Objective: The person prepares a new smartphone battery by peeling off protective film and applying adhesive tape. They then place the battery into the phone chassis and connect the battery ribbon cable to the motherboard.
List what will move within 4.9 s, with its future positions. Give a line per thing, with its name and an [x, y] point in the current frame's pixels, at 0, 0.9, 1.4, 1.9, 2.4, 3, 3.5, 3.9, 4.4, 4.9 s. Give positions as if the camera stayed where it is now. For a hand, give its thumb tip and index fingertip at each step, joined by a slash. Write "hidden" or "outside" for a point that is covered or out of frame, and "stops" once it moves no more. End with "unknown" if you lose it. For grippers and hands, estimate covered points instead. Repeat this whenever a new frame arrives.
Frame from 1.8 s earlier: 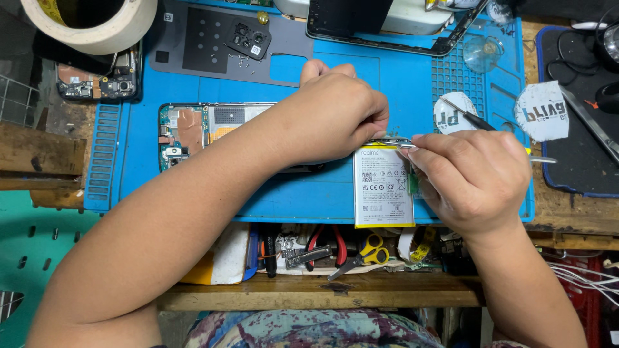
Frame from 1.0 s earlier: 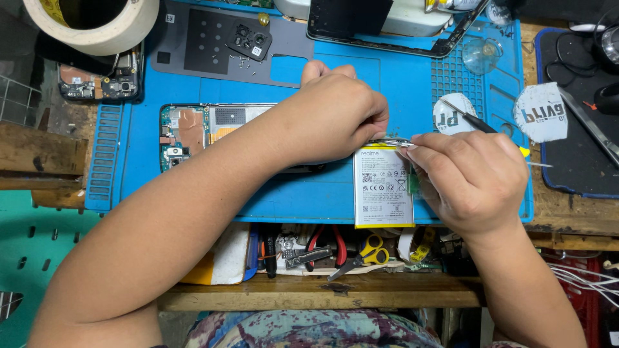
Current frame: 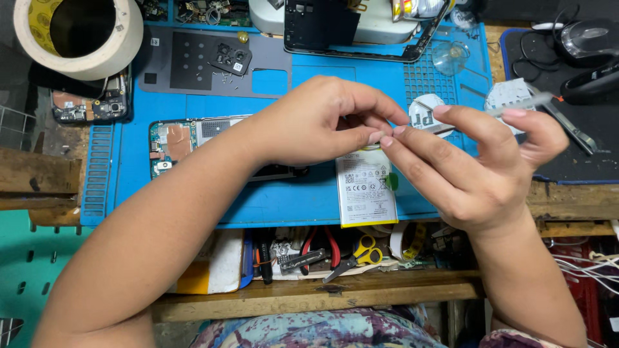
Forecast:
curved metal tweezers: [476, 117] [570, 115] [593, 146] [426, 138] [466, 135] [442, 116] [418, 145] stops
silver utility knife: [564, 122] [564, 122] [575, 121] [382, 102] [406, 108] [357, 95] [330, 117] [331, 130] hidden hidden
left hand: [381, 140]/[405, 121] [369, 100]/[377, 94] [371, 98]/[379, 93] [398, 132]/[398, 116] [406, 119]/[431, 106] [338, 104]/[351, 86] [310, 118]/[333, 105] [317, 136]/[343, 119] [314, 156]/[339, 134] [311, 168]/[342, 141]
right hand: [402, 144]/[394, 135] [548, 137]/[563, 113] [579, 150]/[584, 140] [385, 151]/[394, 130] [422, 148]/[414, 136] [426, 130]/[422, 110] [390, 151]/[374, 140] [384, 150]/[375, 140] [388, 153]/[380, 149] [383, 152]/[378, 147]

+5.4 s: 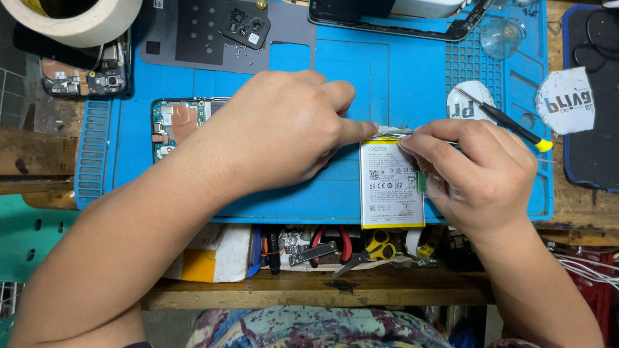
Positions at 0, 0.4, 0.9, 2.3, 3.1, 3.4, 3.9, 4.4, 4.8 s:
left hand: [341, 140]/[374, 131] [340, 140]/[371, 134] [343, 142]/[370, 134] [341, 145]/[365, 133] [344, 143]/[364, 126] [348, 144]/[361, 130] [358, 145]/[355, 131] [360, 145]/[351, 131] [344, 142]/[361, 127]

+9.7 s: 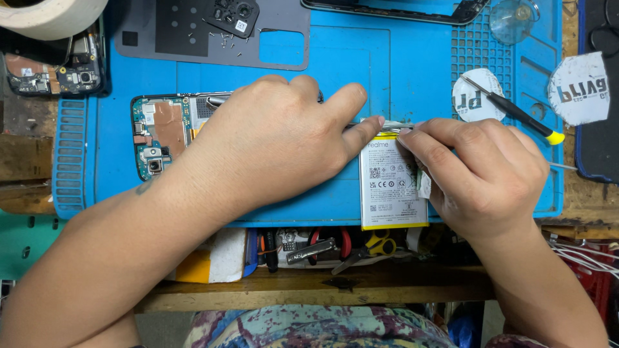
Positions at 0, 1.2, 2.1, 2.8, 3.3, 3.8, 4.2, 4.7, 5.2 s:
curved metal tweezers: [459, 143] [458, 144] [459, 145] [459, 144] [460, 145] [460, 145] [458, 145] [475, 147] [468, 147]
silver utility knife: [217, 101] [217, 109] [222, 103] [219, 110] [223, 112] stops
left hand: [350, 136]/[365, 119] [356, 133]/[356, 118] [357, 138]/[350, 122] [347, 140]/[366, 120] [363, 140]/[330, 134] [354, 142]/[357, 125] [347, 142]/[367, 120] [357, 139]/[369, 120] [353, 142]/[366, 123]
right hand: [416, 140]/[406, 133] [415, 140]/[407, 133] [417, 139]/[405, 132] [413, 139]/[405, 132] [415, 139]/[407, 135] [423, 141]/[410, 135] [425, 140]/[409, 136] [436, 134]/[426, 132] [428, 143]/[414, 139]

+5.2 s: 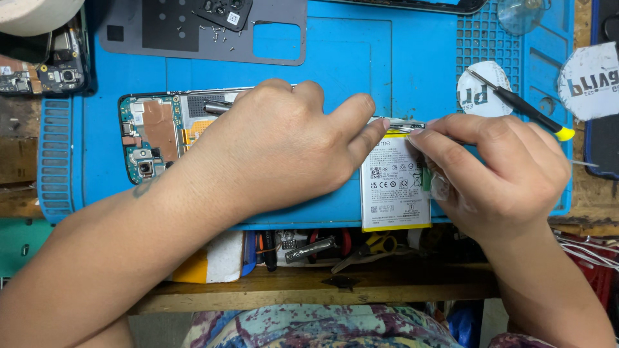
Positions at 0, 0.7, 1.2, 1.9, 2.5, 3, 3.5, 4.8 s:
silver phone battery with yellow edges: [395, 181] [395, 181] [395, 181] [395, 181] [395, 181] [395, 181] [395, 181] [392, 168]
curved metal tweezers: [474, 142] [472, 141] [472, 142] [474, 143] [479, 144] [465, 166] [500, 82] [573, 105]
silver utility knife: [218, 106] [218, 107] [218, 109] [220, 106] [218, 111] [206, 104] [218, 85] [588, 56]
left hand: [353, 137]/[367, 117] [364, 138]/[353, 124] [353, 138]/[369, 116] [368, 136]/[342, 128] [365, 138]/[359, 123] [341, 129]/[363, 107] [367, 122]/[397, 98] [400, 113]/[400, 99]
right hand: [431, 138]/[418, 134] [431, 140]/[413, 133] [429, 142]/[413, 133] [429, 143]/[414, 134] [433, 143]/[420, 132] [448, 126]/[443, 102] [501, 95]/[507, 66] [583, 74]/[590, 50]

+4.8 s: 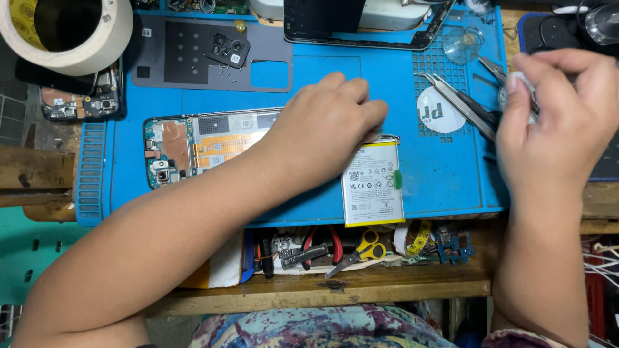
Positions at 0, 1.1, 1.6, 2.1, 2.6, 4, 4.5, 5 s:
silver phone battery with yellow edges: [372, 182] [400, 176] [403, 161] [445, 175] [418, 155] [438, 175] [422, 161] [419, 173]
silver utility knife: [505, 79] [530, 101] stops
left hand: [370, 134]/[370, 123] [399, 132]/[412, 120] [407, 114]/[412, 115] [411, 171]/[421, 165] [395, 207]/[395, 219] [433, 188]/[425, 169] [434, 195]/[426, 134] [422, 162]/[413, 150]
right hand: [511, 93]/[509, 75] [476, 137]/[454, 135] [420, 165]/[437, 141] [424, 174]/[443, 164] [431, 198]/[448, 197] [439, 181]/[457, 171] [457, 154]/[464, 148] [467, 161]/[455, 140]

